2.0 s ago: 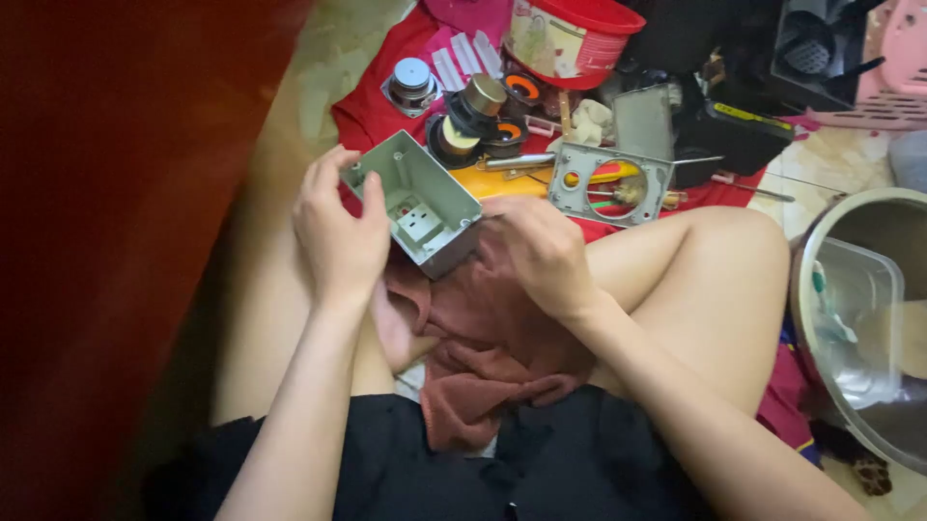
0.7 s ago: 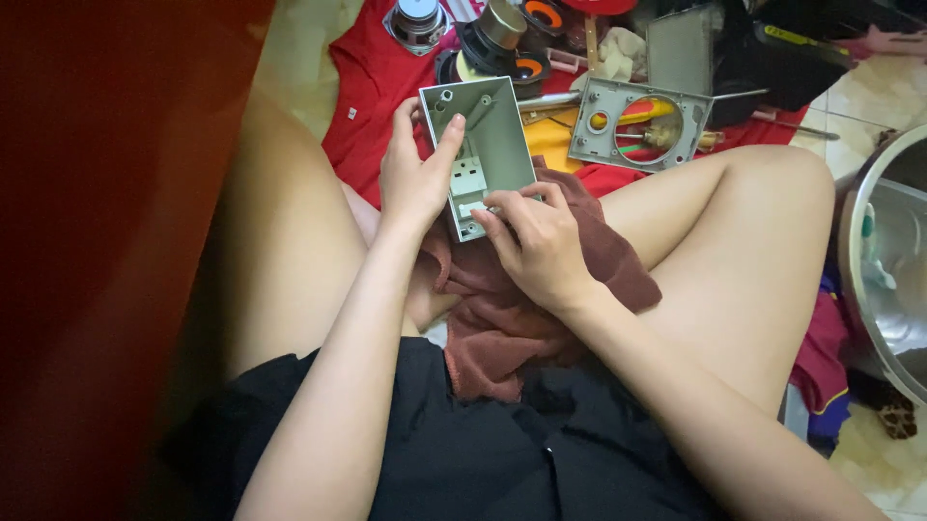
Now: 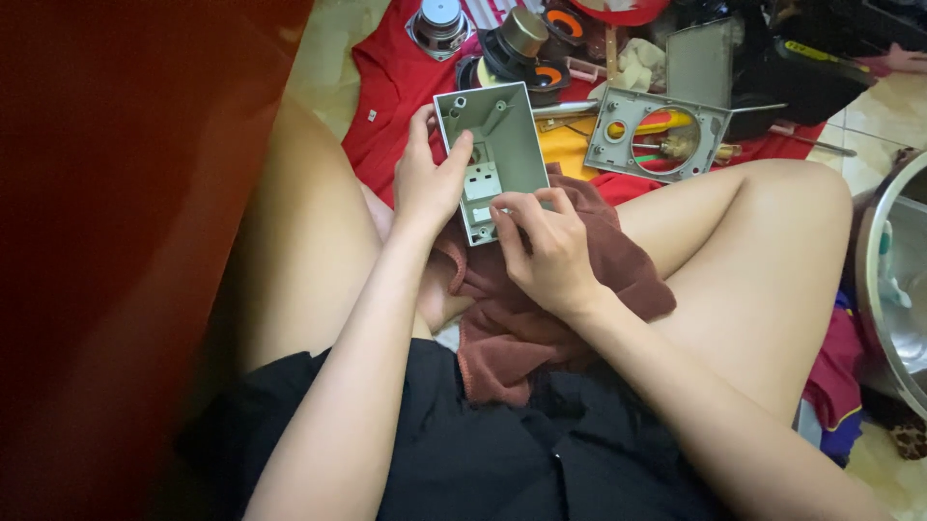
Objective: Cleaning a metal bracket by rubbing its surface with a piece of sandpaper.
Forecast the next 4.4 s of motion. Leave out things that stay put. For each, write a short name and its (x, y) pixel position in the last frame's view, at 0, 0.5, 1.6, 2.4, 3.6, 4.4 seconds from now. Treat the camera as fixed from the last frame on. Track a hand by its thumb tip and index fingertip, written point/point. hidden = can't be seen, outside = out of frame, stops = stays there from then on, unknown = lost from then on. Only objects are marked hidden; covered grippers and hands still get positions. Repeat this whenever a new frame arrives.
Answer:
left hand: (470, 133)/(437, 106) (470, 136)/(437, 108) (470, 142)/(436, 111) (474, 142)/(442, 111) (455, 145)/(435, 111) (463, 150)/(438, 111)
right hand: (498, 208)/(492, 203) (506, 207)/(497, 201) (513, 199)/(503, 198) (516, 196)/(510, 193) (497, 205)/(486, 206) (498, 204)/(486, 203)

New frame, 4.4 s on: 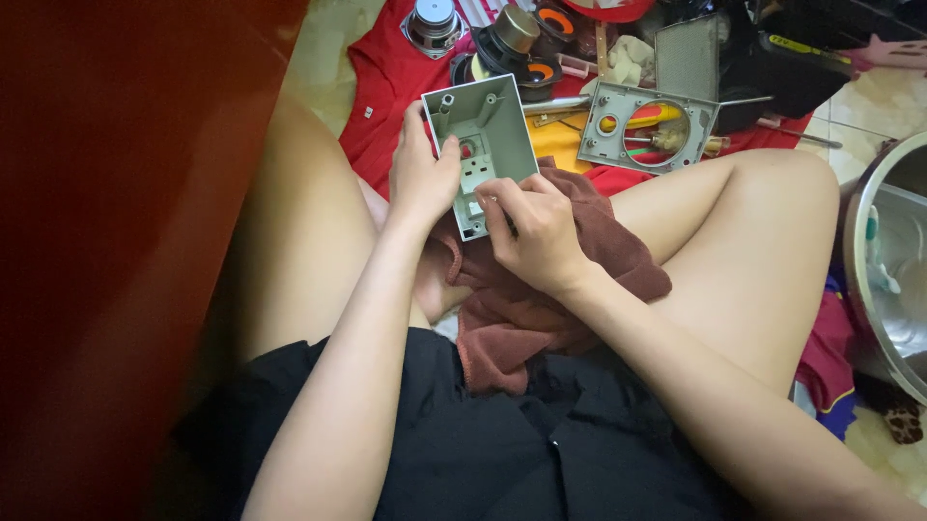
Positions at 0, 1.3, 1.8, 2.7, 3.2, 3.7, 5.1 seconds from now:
grey open speaker housing: (479, 153) (476, 152) (482, 143) (512, 142) (511, 142) (510, 142) (474, 148)
grey speaker faceplate with round holes: (647, 129) (647, 129) (647, 129) (655, 131) (665, 108) (650, 50) (665, 48)
left hand: (453, 143)/(427, 104) (450, 146)/(422, 109) (452, 137)/(405, 94) (631, 150)/(674, 82) (657, 139)/(675, 46) (649, 89)/(684, 24) (438, 159)/(424, 214)
right hand: (487, 194)/(475, 193) (488, 197)/(478, 192) (499, 184)/(493, 180) (503, 176)/(511, 173) (497, 186)/(509, 178) (498, 191)/(509, 180) (463, 261)/(472, 227)

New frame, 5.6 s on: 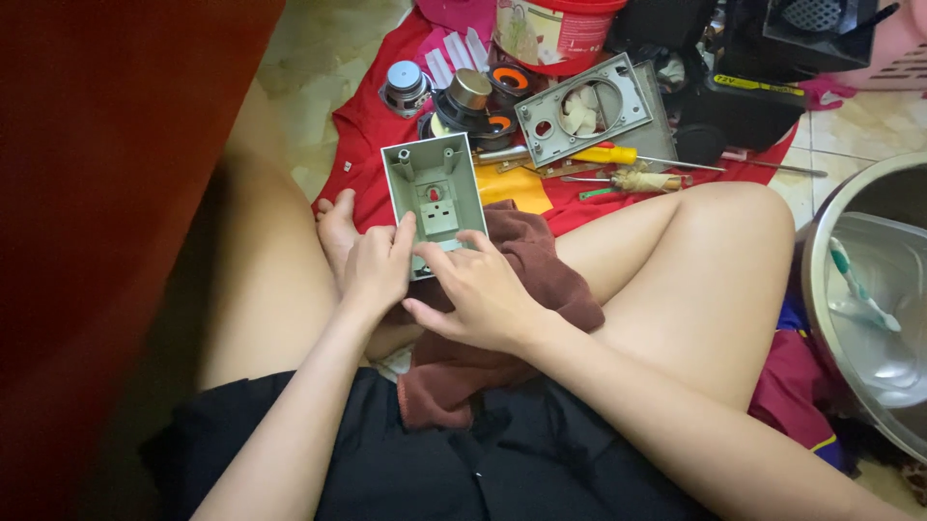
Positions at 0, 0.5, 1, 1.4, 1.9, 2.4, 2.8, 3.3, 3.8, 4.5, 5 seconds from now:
right hand: (414, 301)/(418, 254) (425, 298)/(423, 244) (431, 286)/(426, 240) (432, 286)/(429, 246) (434, 291)/(436, 253) (436, 289)/(436, 250) (434, 289)/(435, 255) (437, 286)/(437, 254) (433, 290)/(439, 263) (436, 294)/(439, 264) (437, 289)/(441, 252)

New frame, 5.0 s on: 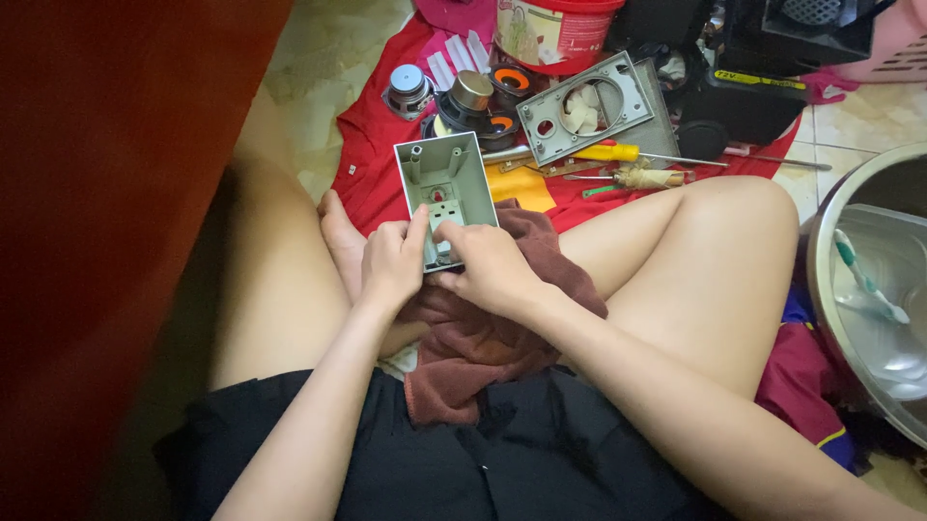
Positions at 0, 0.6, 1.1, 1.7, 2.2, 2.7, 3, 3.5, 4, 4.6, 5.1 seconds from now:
grey open speaker housing: (446, 201) (445, 199) (447, 200) (446, 203) (446, 207) (436, 209) (425, 168) (427, 188) (420, 218) stops
left hand: (427, 207)/(414, 263) (425, 208)/(414, 263) (429, 208)/(418, 261) (428, 192)/(388, 225) (438, 172)/(426, 125) (405, 170)/(383, 167) (370, 130)/(367, 148) (372, 167)/(375, 182) (387, 232)/(362, 197) (355, 219)/(348, 208) (362, 226)/(352, 220)
right hand: (442, 283)/(445, 246) (444, 284)/(446, 248) (442, 285)/(441, 246) (450, 278)/(453, 258) (440, 286)/(440, 252) (443, 279)/(448, 255) (438, 225)/(433, 223) (430, 233)/(422, 229) (416, 262)/(432, 268) stops

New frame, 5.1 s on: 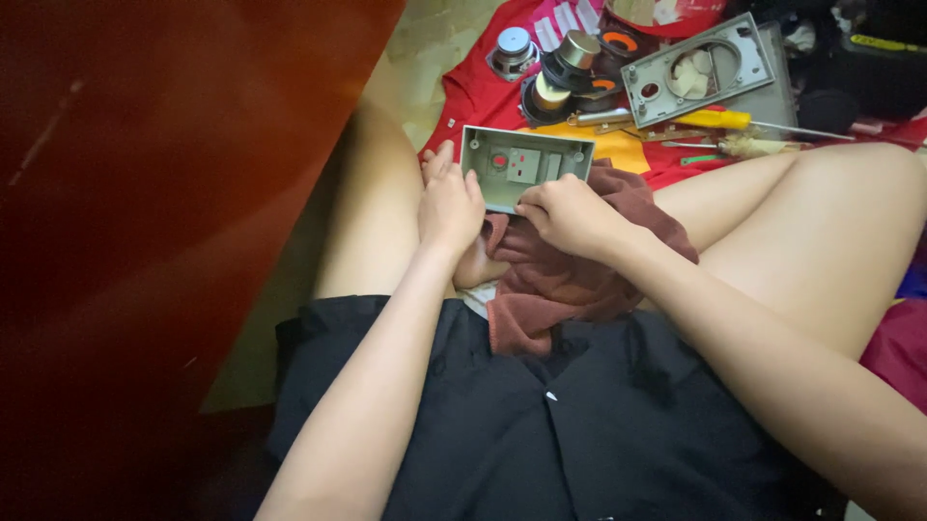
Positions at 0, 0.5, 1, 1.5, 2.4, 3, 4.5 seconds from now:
grey open speaker housing: (526, 171) (521, 173) (522, 174) (522, 173) (521, 171) (525, 171) (542, 159)
left hand: (472, 178)/(460, 174) (468, 180)/(456, 179) (469, 181)/(456, 178) (469, 182)/(455, 181) (470, 180)/(456, 178) (474, 179)/(461, 176) (495, 174)/(461, 150)
right hand: (525, 204)/(532, 221) (512, 205)/(526, 220) (504, 203)/(511, 220) (504, 207)/(502, 218) (507, 203)/(504, 199) (507, 204)/(520, 224) (526, 214)/(518, 197)

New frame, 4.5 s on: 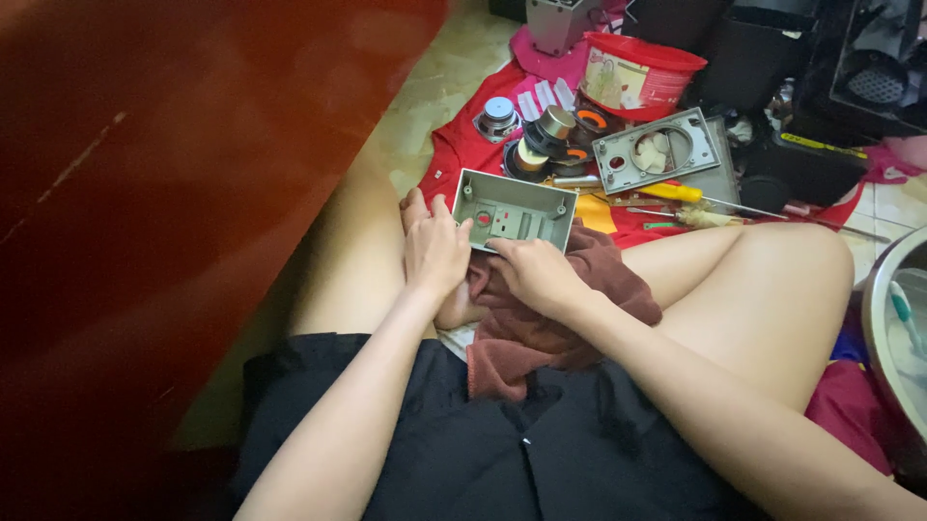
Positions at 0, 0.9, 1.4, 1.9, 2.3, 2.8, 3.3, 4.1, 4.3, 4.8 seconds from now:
grey open speaker housing: (514, 214) (512, 216) (513, 215) (520, 218) (537, 197) (533, 205) (550, 191) (542, 205) (545, 209) (559, 208)
left hand: (470, 224)/(440, 201) (465, 230)/(448, 228) (473, 228)/(452, 217) (486, 230)/(462, 221) (506, 204)/(475, 187) (553, 372)/(524, 298) (642, 484)/(648, 429) (694, 349)/(688, 342) (701, 329)/(684, 321) (776, 474)/(777, 428)
right hand: (498, 262)/(491, 246) (507, 267)/(512, 261) (515, 262)/(518, 260) (522, 262)/(522, 261) (531, 249)/(528, 251) (545, 253)/(549, 255) (563, 238)/(570, 236) (571, 241)/(576, 243) (575, 252)/(578, 249) (583, 243)/(591, 246)

